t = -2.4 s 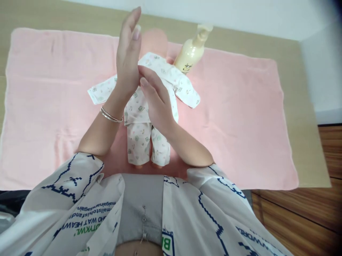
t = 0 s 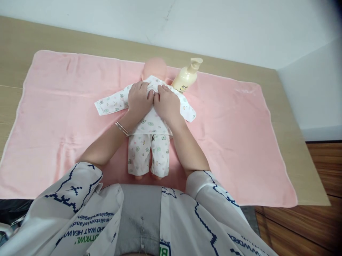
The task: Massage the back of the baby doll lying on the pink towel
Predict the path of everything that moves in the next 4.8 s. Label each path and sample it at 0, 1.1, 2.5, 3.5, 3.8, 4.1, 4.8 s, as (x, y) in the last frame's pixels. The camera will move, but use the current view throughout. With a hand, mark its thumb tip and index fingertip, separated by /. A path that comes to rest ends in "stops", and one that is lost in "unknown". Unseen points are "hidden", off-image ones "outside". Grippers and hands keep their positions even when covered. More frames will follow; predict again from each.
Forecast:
right hand: (156, 93)/(157, 86) (157, 93)/(156, 90) (157, 93)/(158, 84) (156, 93)/(158, 82) (155, 94)/(157, 84) (155, 93)/(157, 84) (156, 93)/(155, 94)

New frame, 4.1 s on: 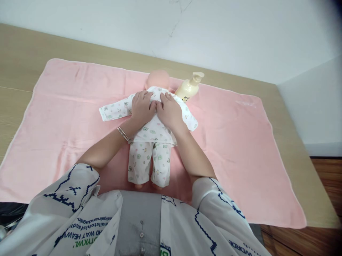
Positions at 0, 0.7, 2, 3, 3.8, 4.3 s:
left hand: (154, 100)/(154, 95) (153, 101)/(154, 98) (148, 98)/(151, 94) (147, 98)/(151, 93) (146, 98)/(151, 92) (149, 90)/(152, 82)
right hand: (158, 102)/(160, 94) (159, 102)/(158, 103) (156, 104)/(153, 95) (155, 106)/(158, 94) (154, 105)/(157, 94) (168, 96)/(170, 80)

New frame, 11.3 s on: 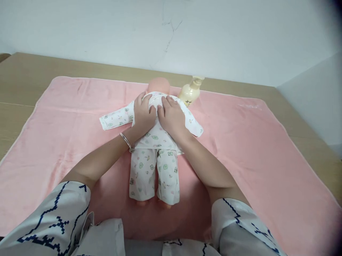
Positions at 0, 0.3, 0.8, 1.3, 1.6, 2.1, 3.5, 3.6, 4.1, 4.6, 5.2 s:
left hand: (151, 106)/(152, 97) (152, 105)/(155, 99) (157, 108)/(163, 105) (152, 107)/(157, 100) (151, 106)/(153, 97) (154, 108)/(160, 105) (154, 105)/(155, 97) (155, 105)/(156, 100) (155, 105)/(157, 98) (155, 105)/(156, 99) (157, 104)/(157, 103)

